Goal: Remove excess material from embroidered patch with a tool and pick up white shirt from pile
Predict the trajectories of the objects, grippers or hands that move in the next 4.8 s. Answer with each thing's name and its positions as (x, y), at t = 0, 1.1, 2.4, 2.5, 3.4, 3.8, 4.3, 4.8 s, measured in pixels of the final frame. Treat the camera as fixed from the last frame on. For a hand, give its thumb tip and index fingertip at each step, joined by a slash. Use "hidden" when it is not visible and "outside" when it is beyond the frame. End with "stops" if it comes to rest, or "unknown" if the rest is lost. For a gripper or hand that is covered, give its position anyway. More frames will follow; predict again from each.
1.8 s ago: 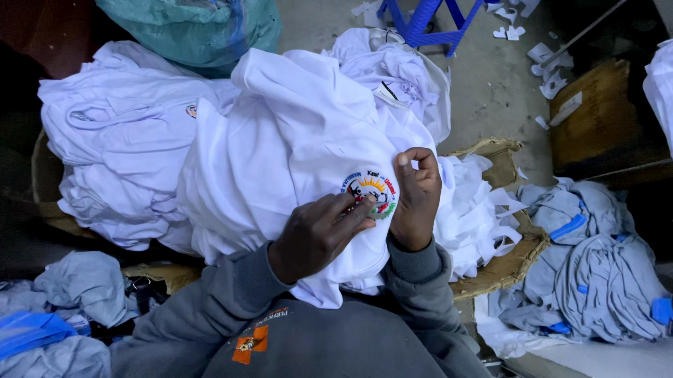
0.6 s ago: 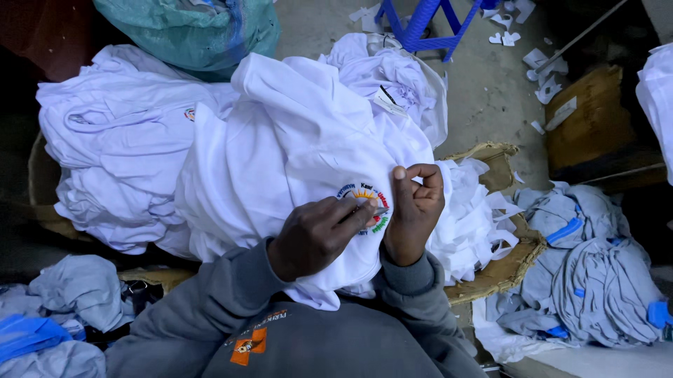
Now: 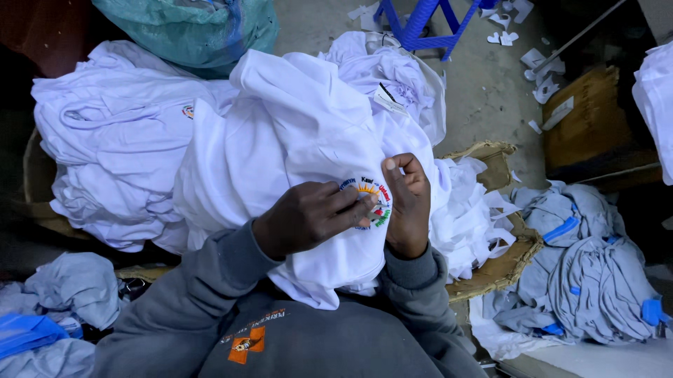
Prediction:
right hand: (389, 168)/(388, 171) (391, 165)/(390, 171) (404, 169)/(406, 178) (405, 168)/(405, 177) (405, 168)/(405, 177) (404, 169)/(405, 179) (399, 167)/(401, 177) (396, 170)/(401, 180)

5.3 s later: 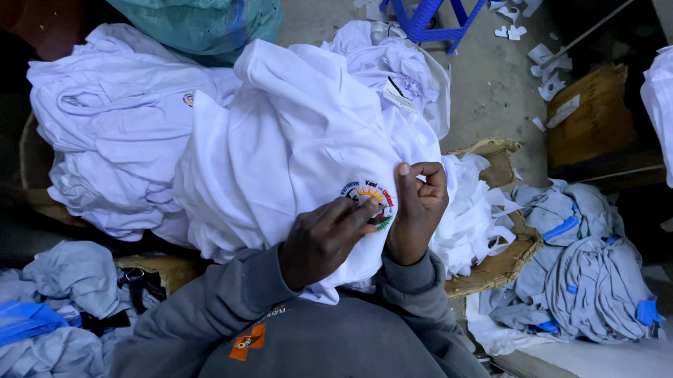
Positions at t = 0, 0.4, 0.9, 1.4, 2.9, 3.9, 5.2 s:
small metal thread snips: (379, 214) (379, 215) (379, 218) (377, 214) (375, 206) (376, 205) (353, 192)
left hand: (376, 225)/(380, 204) (374, 224)/(381, 205) (373, 229)/(379, 208) (373, 221)/(377, 204) (369, 214)/(377, 192) (371, 215)/(373, 193) (355, 201)/(354, 172)
right hand: (407, 168)/(410, 176) (408, 169)/(412, 177) (408, 171)/(411, 179) (408, 175)/(412, 183) (399, 173)/(407, 176) (396, 172)/(402, 177) (418, 174)/(377, 162)

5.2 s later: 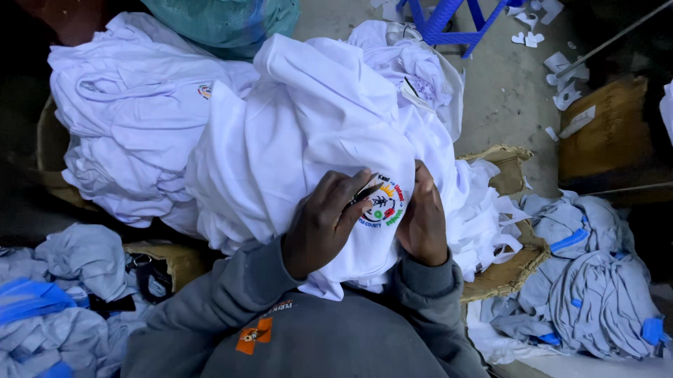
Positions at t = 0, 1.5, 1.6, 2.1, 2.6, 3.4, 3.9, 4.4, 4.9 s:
small metal thread snips: (367, 192) (382, 216) (383, 216) (393, 223) (392, 223) (380, 211) stops
left hand: (368, 202)/(369, 173) (376, 221)/(378, 213) (377, 220)/(378, 213) (381, 231)/(393, 214) (384, 229)/(393, 215) (378, 220)/(381, 205) (379, 222)/(386, 202) (382, 228)/(387, 209) (375, 222)/(384, 204)
right hand: (435, 178)/(393, 164) (405, 165)/(389, 160) (405, 164)/(390, 161) (404, 168)/(394, 175) (405, 168)/(394, 170) (404, 164)/(397, 170) (410, 173)/(410, 186) (412, 162)/(403, 174) (410, 164)/(400, 171)

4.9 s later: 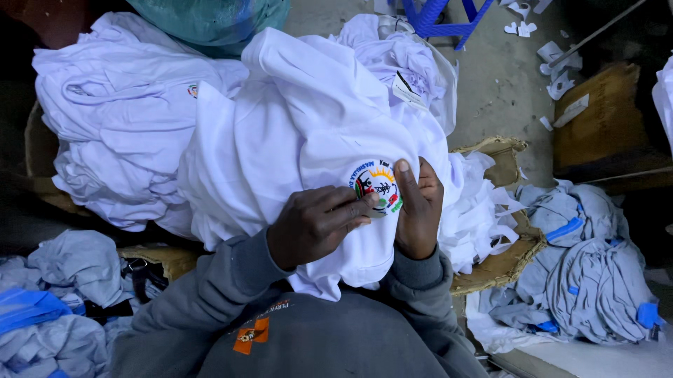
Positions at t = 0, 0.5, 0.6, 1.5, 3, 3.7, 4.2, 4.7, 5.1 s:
small metal thread snips: (376, 211) (376, 211) (376, 209) (376, 206) (374, 209) (379, 215) (382, 211) (376, 304) (382, 265)
left hand: (368, 218)/(376, 200) (364, 217)/(377, 207) (366, 215)/(378, 200) (367, 213)/(378, 200) (371, 216)/(373, 200) (369, 222)/(377, 207) (366, 221)/(379, 209) (373, 319)/(394, 316) (384, 249)/(408, 221)
right hand: (401, 159)/(391, 166) (395, 163)/(385, 165) (396, 160)/(387, 162) (400, 168)/(400, 179) (409, 160)/(388, 160) (399, 160)/(380, 160) (398, 160)/(381, 162) (384, 193)/(416, 150) (455, 149)/(377, 146)

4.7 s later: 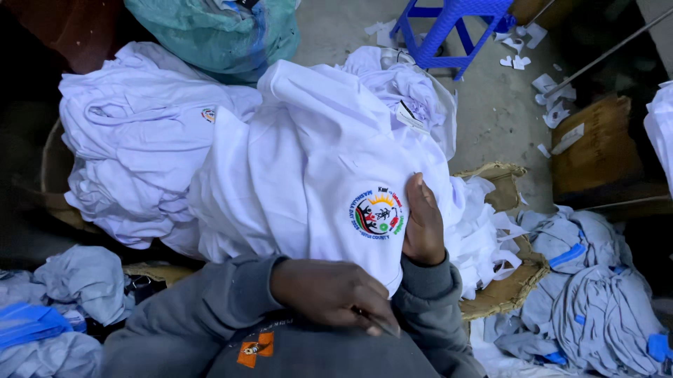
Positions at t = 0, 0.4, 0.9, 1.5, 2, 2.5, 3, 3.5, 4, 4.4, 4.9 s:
white shirt with embroidered patch: (331, 173) (330, 172) (332, 171) (347, 175) (347, 176) (346, 176) (347, 175) (347, 175) (345, 175) (351, 176) (351, 181)
small metal thread snips: (382, 323) (387, 285) (320, 203) (359, 210) (358, 214) (365, 214) (370, 210) (368, 211) (365, 206) (365, 205) (374, 234)
left hand: (378, 338)/(399, 337) (389, 270)/(412, 242) (344, 191)/(344, 176) (357, 221)/(367, 186) (357, 218)/(364, 202) (360, 218)/(365, 210) (361, 216)/(370, 204) (361, 216)/(367, 206) (359, 213)/(367, 199) (366, 211)/(370, 190) (371, 241)/(379, 217)
right hand: (389, 216)/(420, 176) (456, 176)/(383, 171) (361, 212)/(358, 184) (414, 189)/(396, 181) (416, 190)/(398, 180) (413, 191)/(396, 184) (411, 188)/(396, 174) (415, 192)/(401, 178) (417, 195)/(402, 179) (398, 220)/(392, 201) (423, 215)/(415, 201)

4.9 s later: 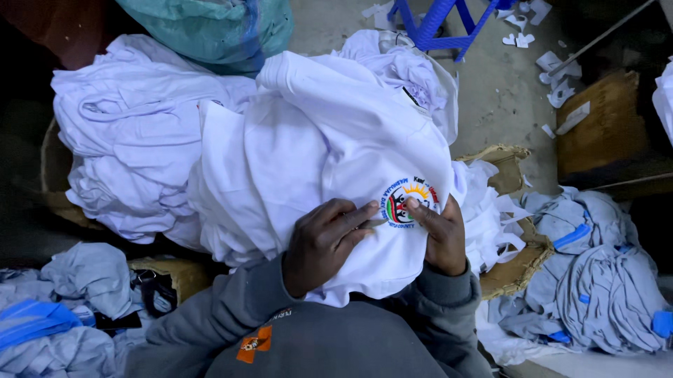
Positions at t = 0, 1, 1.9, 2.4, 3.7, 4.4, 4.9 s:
small metal thread snips: (373, 222) (377, 223) (371, 222) (371, 217) (361, 222) (361, 220) (357, 218)
left hand: (370, 228)/(378, 204) (368, 228)/(376, 218) (364, 228)/(377, 210) (361, 219)/(373, 210) (358, 228)/(362, 206) (357, 228)/(365, 208) (357, 219)/(365, 214)
right hand: (423, 200)/(414, 186) (392, 204)/(398, 179) (390, 198)/(401, 175) (391, 196)/(404, 173) (382, 188)/(394, 167) (382, 192)/(397, 165) (383, 194)/(398, 167)

